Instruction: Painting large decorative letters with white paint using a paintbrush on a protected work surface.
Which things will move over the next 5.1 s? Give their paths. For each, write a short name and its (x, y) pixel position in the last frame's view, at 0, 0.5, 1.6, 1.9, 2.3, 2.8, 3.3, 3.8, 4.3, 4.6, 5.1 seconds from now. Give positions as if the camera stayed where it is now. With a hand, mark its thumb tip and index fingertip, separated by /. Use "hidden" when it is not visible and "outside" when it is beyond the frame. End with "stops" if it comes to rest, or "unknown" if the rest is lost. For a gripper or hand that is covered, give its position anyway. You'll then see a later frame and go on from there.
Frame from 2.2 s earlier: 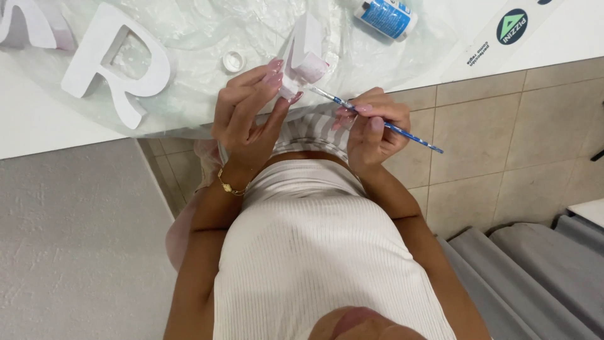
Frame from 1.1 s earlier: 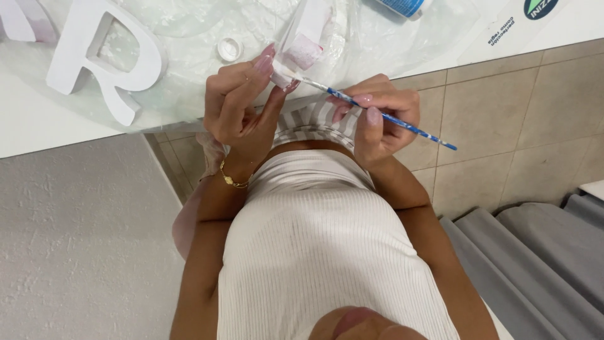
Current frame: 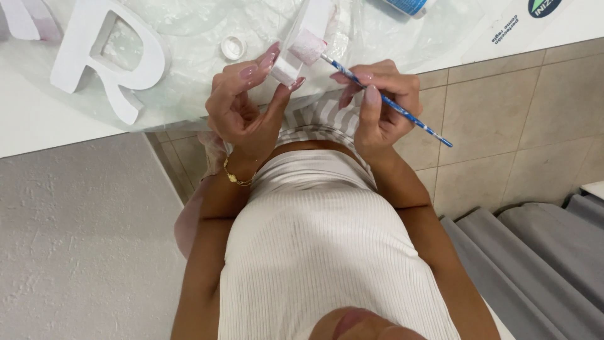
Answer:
blue paintbrush: (385, 99) (389, 97) (383, 94) (387, 95) (391, 107) (385, 115) (416, 132) (444, 84) (417, 68) (424, 69) (446, 68)
white letter V: (304, 38) (303, 37) (303, 35) (307, 37) (306, 38) (310, 40) (310, 37) (320, 39) (315, 35) (309, 32) (326, 62)
left hand: (294, 80)/(250, 74) (298, 78)/(252, 75) (297, 80)/(259, 77) (300, 82)/(267, 78) (297, 81)/(261, 80) (294, 81)/(265, 82) (297, 82)/(266, 82) (320, 98)/(314, 116) (314, 100)/(319, 112) (312, 83)/(312, 102) (276, 73)/(253, 35)
right hand: (374, 85)/(362, 79) (383, 81)/(370, 76) (370, 79)/(361, 74) (371, 76)/(360, 69) (392, 97)/(375, 92) (385, 106)/(367, 98) (407, 120)/(388, 116) (387, 113)/(418, 77) (359, 56)/(392, 48) (359, 56)/(402, 44) (383, 57)/(430, 43)

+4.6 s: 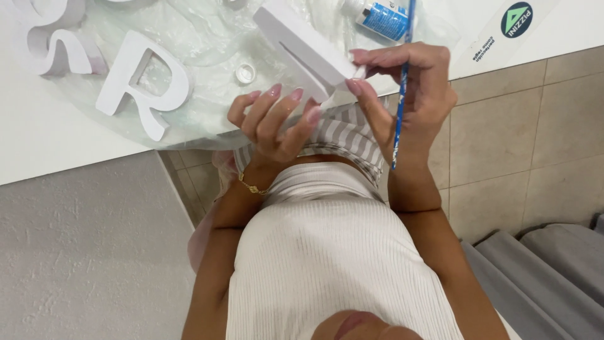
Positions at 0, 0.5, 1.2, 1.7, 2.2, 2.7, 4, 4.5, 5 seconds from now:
blue paintbrush: (404, 77) (422, 75) (419, 125) (384, 119) (357, 136) (354, 136) (405, 102) (449, 82) (420, 70)
white letter V: (307, 53) (323, 78) (298, 51) (300, 55) (298, 54) (296, 52) (291, 55) (299, 90) (321, 111)
left hand: (313, 99)/(313, 112) (282, 91)/(263, 61) (268, 85)/(245, 68) (270, 87)/(246, 73) (270, 85)/(247, 72) (267, 84)/(245, 70) (257, 91)/(233, 75) (247, 101)/(238, 67) (271, 111)/(270, 86)
right hand: (349, 70)/(384, 59) (368, 70)/(406, 56) (425, 127)/(404, 110) (376, 109)/(361, 97) (347, 124)/(334, 115) (345, 121)/(334, 114) (385, 88)/(373, 85) (449, 68)/(432, 75) (405, 69)/(393, 75)

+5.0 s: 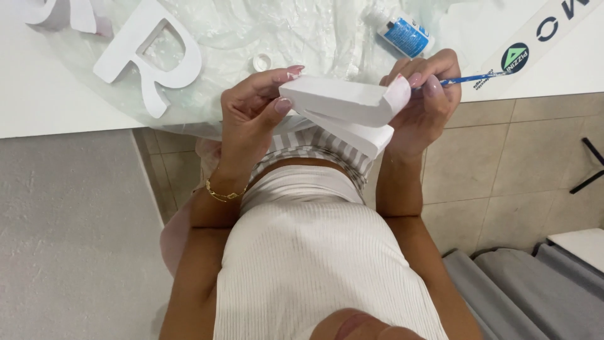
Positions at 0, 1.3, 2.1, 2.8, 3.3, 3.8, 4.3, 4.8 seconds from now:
blue paintbrush: (444, 82) (441, 103) (495, 93) (324, 116) (322, 106) (327, 90) (371, 86) (327, 160)
white letter V: (342, 108) (358, 112) (309, 68) stops
small white paint cap: (261, 62) (261, 62) (261, 62) (258, 63) (260, 65) (247, 80) (249, 81) (266, 91)
left hand: (289, 101)/(292, 75) (303, 111)/(309, 84) (269, 86)/(251, 67) (247, 61)/(252, 45) (250, 63)/(255, 47) (211, 63)/(236, 33) (254, 87)/(245, 61) (267, 90)/(254, 76)
right hand: (429, 79)/(415, 83) (440, 105)/(424, 98) (514, 100)/(492, 91) (311, 103)/(305, 96) (302, 96)/(293, 91) (311, 80)/(300, 78) (355, 80)/(350, 79) (308, 145)/(307, 129)

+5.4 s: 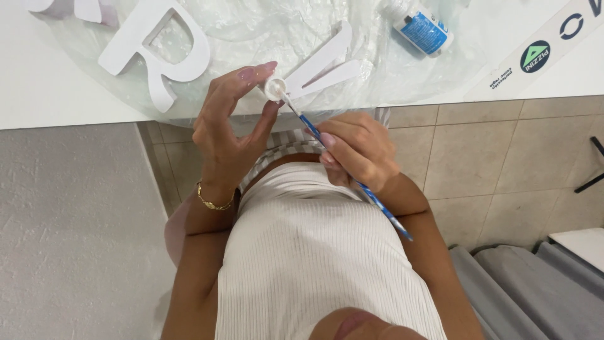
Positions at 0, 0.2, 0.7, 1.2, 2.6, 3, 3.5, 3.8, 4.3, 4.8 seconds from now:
blue paintbrush: (345, 165) (411, 154) (474, 139) (487, 145) (453, 114) (468, 110) (473, 95) (475, 83) (473, 73) (477, 86)
white letter V: (323, 67) (323, 67) (323, 67) (319, 87) (319, 105) (315, 107) (314, 106) (313, 105) stops
small white paint cap: (275, 89) (263, 58) (267, 42) stops
left hand: (276, 93)/(263, 74) (270, 66)/(242, 36) (287, 99)/(270, 71) (287, 103)/(281, 88) (286, 111)/(275, 89) (286, 109)/(276, 89) (281, 112)/(271, 90) (284, 113)/(270, 89) stops
right hand: (330, 155)/(328, 139) (406, 159)/(406, 141) (481, 137)/(471, 129) (495, 143)/(485, 135) (461, 120)/(460, 114) (473, 112)/(466, 106) (471, 86)/(468, 88) (472, 75)/(466, 77) (474, 67)/(464, 68) (474, 79)/(466, 82)

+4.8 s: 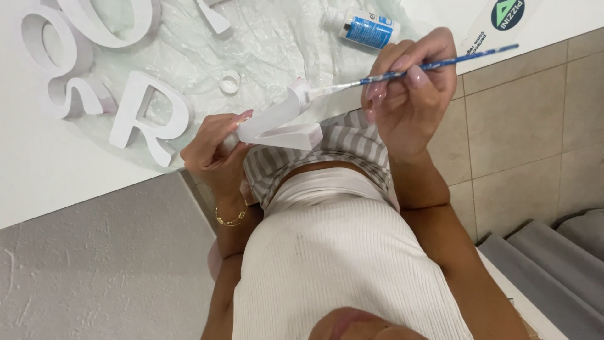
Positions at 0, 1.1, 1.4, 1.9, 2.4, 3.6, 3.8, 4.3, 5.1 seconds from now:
blue paintbrush: (412, 70) (432, 76) (432, 108) (435, 127) (430, 126) (455, 87) (445, 68) (417, 38) (412, 123)
white letter V: (281, 122) (279, 121) (281, 121) (288, 115) (288, 114) (287, 119) (287, 120) (286, 123) (292, 130)
right hand: (405, 65)/(401, 69) (409, 73)/(416, 77) (412, 101)/(411, 103) (404, 123)/(395, 125) (400, 120)/(389, 121) (433, 80)/(438, 81) (417, 68)/(415, 69) (431, 23)/(416, 34) (396, 126)/(390, 126)

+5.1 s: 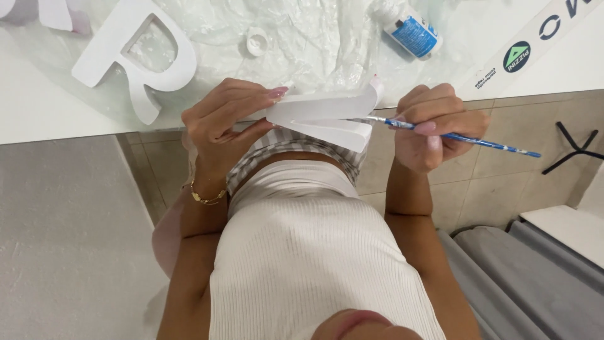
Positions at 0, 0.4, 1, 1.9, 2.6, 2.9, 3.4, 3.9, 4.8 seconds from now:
blue paintbrush: (442, 135) (437, 134) (466, 180) (413, 156) (405, 149) (457, 153) (396, 152) (435, 135) (406, 118)
white letter V: (326, 114) (327, 115) (334, 97) (336, 84) (335, 83) (333, 79) (331, 74) (327, 74) (305, 56)
left hand: (281, 112)/(278, 96) (286, 116)/(279, 100) (290, 109)/(285, 92) (296, 105)/(289, 90) (293, 106)/(288, 89) (288, 101)/(287, 88) (290, 100)/(290, 91) (291, 101)/(287, 87) (246, 50)/(245, 19)
right hand: (424, 134)/(418, 134) (421, 131)/(414, 133) (439, 163)/(428, 163) (382, 118)/(371, 124) (372, 119)/(362, 122) (416, 129)/(398, 134) (369, 143)/(363, 137) (404, 132)/(393, 119) (390, 103)/(396, 102)

